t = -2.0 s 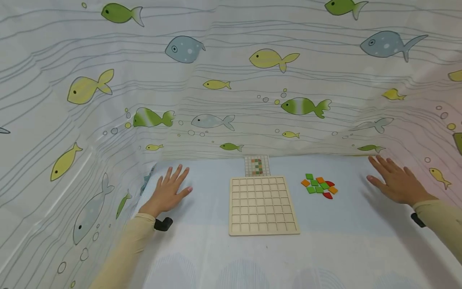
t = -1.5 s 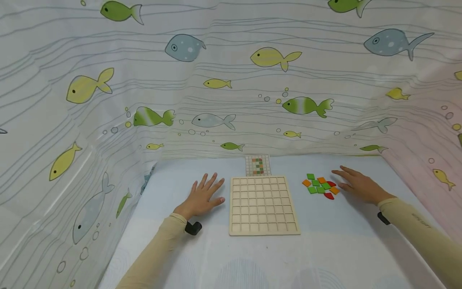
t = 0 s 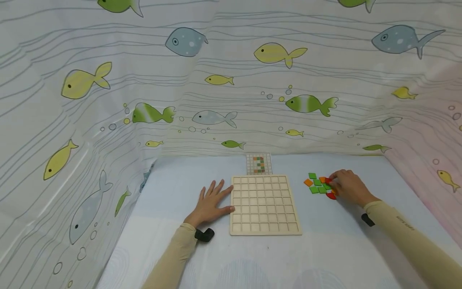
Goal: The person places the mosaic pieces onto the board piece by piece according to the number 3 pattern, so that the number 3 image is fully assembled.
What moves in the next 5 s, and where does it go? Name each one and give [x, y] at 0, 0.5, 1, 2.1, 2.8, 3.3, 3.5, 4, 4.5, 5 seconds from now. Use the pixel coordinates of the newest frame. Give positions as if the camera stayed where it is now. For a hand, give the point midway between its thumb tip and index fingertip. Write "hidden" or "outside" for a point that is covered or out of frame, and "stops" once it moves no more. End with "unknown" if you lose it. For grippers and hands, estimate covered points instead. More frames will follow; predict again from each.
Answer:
red quarter-circle mosaic tile: [328, 181] [306, 177] [287, 178] [269, 183] [268, 185] stops
right hand: [327, 183] [306, 179] [286, 181] [267, 186] [265, 187] [264, 188] [264, 188] [264, 188] [265, 186] [289, 173]

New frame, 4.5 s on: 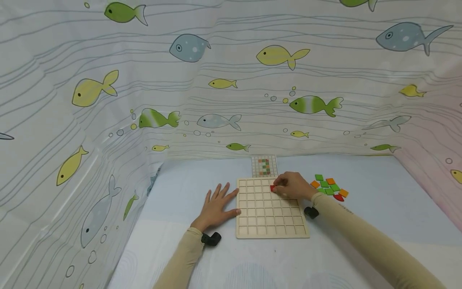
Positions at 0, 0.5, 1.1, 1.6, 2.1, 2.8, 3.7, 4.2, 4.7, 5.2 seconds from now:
green square mosaic tile: [324, 184] [324, 184] [324, 184] [324, 184] [324, 184] [322, 184] [319, 186] [317, 184] [317, 184] [313, 181]
right hand: [271, 188] [295, 174] [316, 181] [322, 185] [322, 185] [317, 184] [319, 188] [316, 186] [315, 186] [313, 183]

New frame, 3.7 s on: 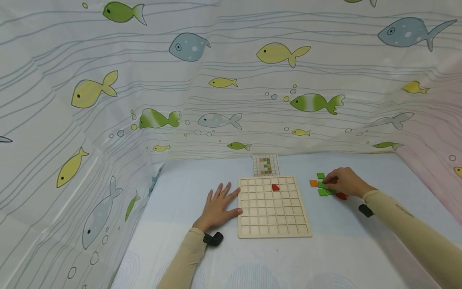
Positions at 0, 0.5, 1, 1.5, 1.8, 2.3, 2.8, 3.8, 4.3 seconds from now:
green square mosaic tile: [321, 185] [319, 183] [318, 183] [315, 180] [307, 177] [292, 179] [279, 183] [267, 186] [267, 187]
right hand: [321, 186] [318, 185] [317, 185] [315, 181] [309, 178] [292, 180] [279, 183] [266, 188] [266, 188]

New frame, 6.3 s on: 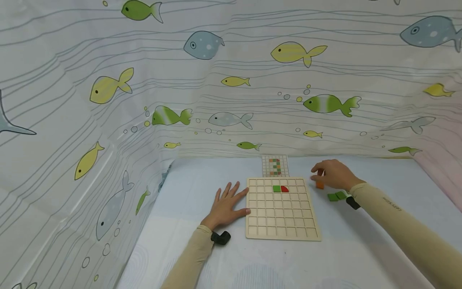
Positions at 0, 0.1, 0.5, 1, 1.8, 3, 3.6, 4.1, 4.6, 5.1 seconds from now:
orange square mosaic tile: [320, 185] [320, 185] [320, 185] [319, 185] [317, 178] [282, 181] [274, 185] [271, 187] stops
right hand: [309, 177] [312, 179] [318, 188] [318, 188] [318, 180] [282, 183] [273, 186] [271, 189] [268, 190] [267, 190]

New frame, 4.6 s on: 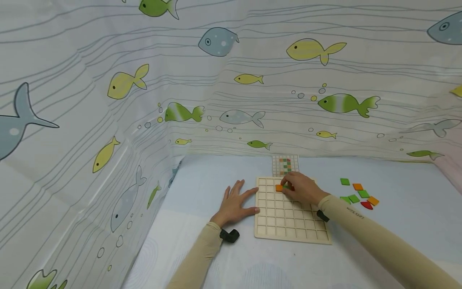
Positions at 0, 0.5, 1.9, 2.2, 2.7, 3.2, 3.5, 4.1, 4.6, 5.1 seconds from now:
green square mosaic tile: [345, 200] [345, 200] [345, 200] [345, 200] [345, 200] [345, 199] [346, 199] [343, 198] [327, 196] [321, 191]
right hand: [279, 190] [277, 190] [311, 188] [329, 191] [346, 202] [344, 202] [344, 202] [342, 200] [326, 198] [321, 192]

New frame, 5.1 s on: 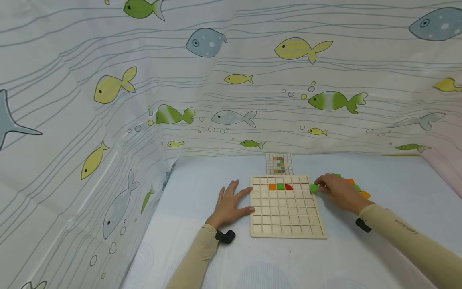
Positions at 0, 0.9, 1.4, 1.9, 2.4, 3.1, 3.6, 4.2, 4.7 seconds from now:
green square mosaic tile: [314, 188] [292, 194] stops
right hand: [314, 189] [290, 195] [289, 196] [289, 197] [289, 197] [290, 196] [307, 188] [348, 184] [357, 185]

